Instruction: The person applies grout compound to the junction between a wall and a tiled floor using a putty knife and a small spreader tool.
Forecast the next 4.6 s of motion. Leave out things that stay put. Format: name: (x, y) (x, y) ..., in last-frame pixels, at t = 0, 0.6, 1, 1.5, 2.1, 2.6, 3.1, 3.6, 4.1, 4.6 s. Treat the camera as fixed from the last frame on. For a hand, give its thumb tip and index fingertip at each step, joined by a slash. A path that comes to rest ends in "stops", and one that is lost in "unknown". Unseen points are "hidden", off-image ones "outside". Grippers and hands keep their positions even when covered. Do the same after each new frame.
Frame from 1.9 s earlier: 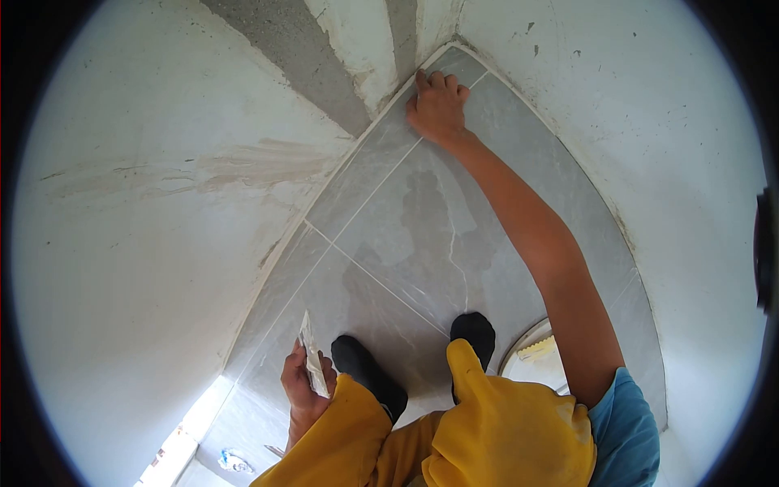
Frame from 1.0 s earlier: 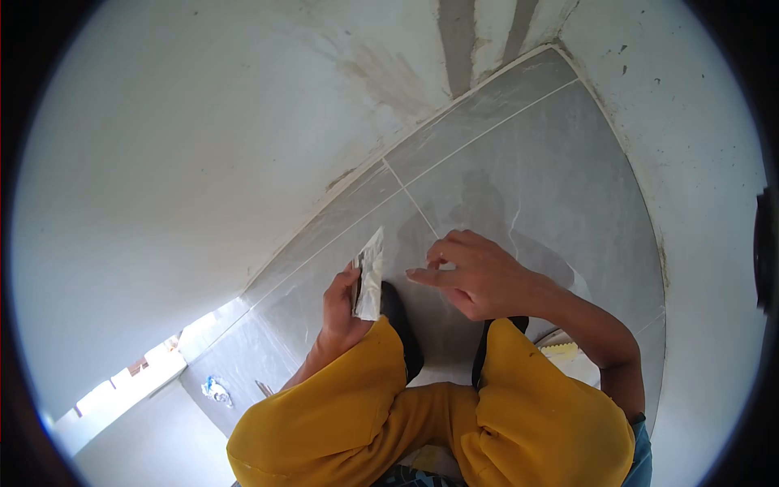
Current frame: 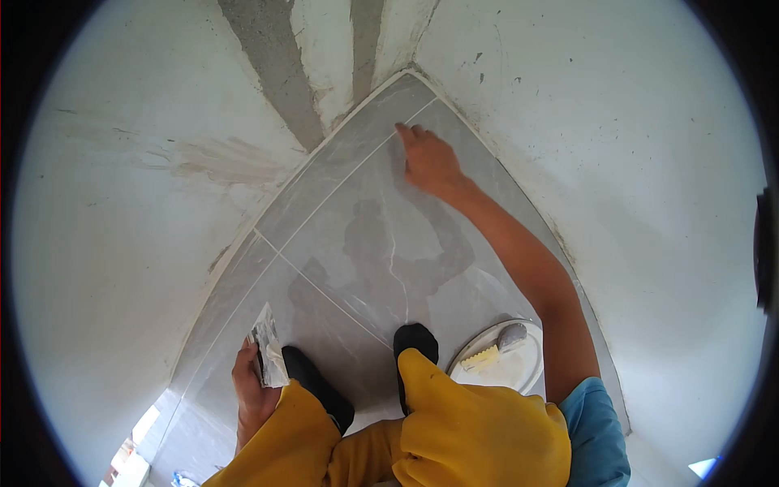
grout-covered putty knife: (267, 349) (261, 354) (261, 355) (262, 358) (273, 344) (304, 360) (296, 354) (302, 358) (294, 354) (303, 362)
left hand: (250, 341)/(260, 333) (243, 344)/(252, 338) (243, 346)/(252, 339) (245, 347)/(253, 342) (258, 347)/(272, 333) (281, 354)/(294, 338) (273, 349)/(288, 331) (278, 349)/(292, 335) (271, 347)/(286, 331) (281, 351)/(295, 338)
right hand: (414, 161)/(401, 129) (425, 103)/(413, 69) (430, 112)/(412, 69) (448, 123)/(432, 81) (360, 361)/(314, 341) (366, 389)/(311, 374) (362, 363)/(320, 348) (356, 351)/(311, 344) (368, 329)/(326, 337) (351, 321)/(322, 341)

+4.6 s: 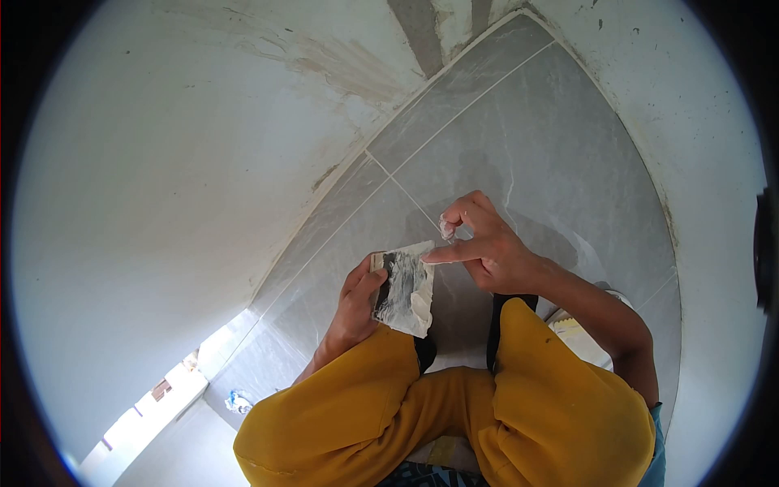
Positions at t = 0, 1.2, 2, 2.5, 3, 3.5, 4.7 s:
grout-covered putty knife: (404, 287) hidden (381, 274) (381, 275) (383, 274) (391, 271) (391, 277)
right hand: (465, 249)/(432, 265) (521, 25)/(537, 9) (520, 23)/(534, 7) (522, 27)/(529, 12) (463, 177)/(434, 122) (474, 267)/(434, 256) (555, 40)/(540, 5)

